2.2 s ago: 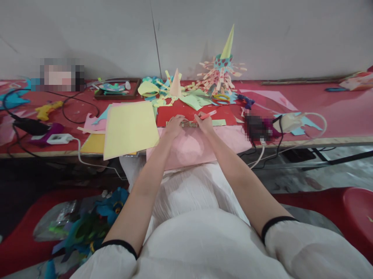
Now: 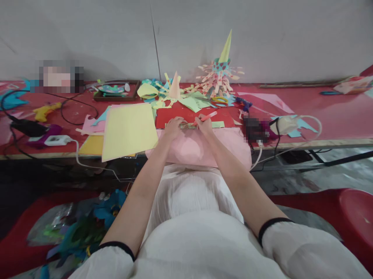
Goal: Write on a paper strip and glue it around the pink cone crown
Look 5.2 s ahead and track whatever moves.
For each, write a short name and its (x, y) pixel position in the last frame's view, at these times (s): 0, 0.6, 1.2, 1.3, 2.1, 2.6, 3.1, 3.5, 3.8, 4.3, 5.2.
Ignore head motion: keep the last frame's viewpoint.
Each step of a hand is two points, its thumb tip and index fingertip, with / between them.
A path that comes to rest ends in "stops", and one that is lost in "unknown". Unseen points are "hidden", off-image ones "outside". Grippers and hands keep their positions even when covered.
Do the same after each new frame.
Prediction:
pink pen: (209, 115) (209, 116) (209, 116) (209, 115) (211, 115) (211, 115) (211, 115) (211, 114) (216, 117) (209, 116) (207, 116)

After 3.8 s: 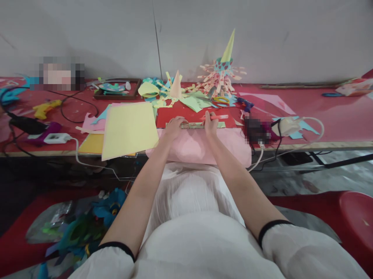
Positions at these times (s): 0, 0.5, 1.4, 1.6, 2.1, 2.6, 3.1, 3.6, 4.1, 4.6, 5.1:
pink pen: (217, 117) (210, 116) stops
right hand: (207, 111)/(206, 117) (193, 114)/(197, 122) (194, 119)/(199, 123) (195, 119)/(200, 122) (195, 119)/(200, 122) (196, 119)/(201, 122) stops

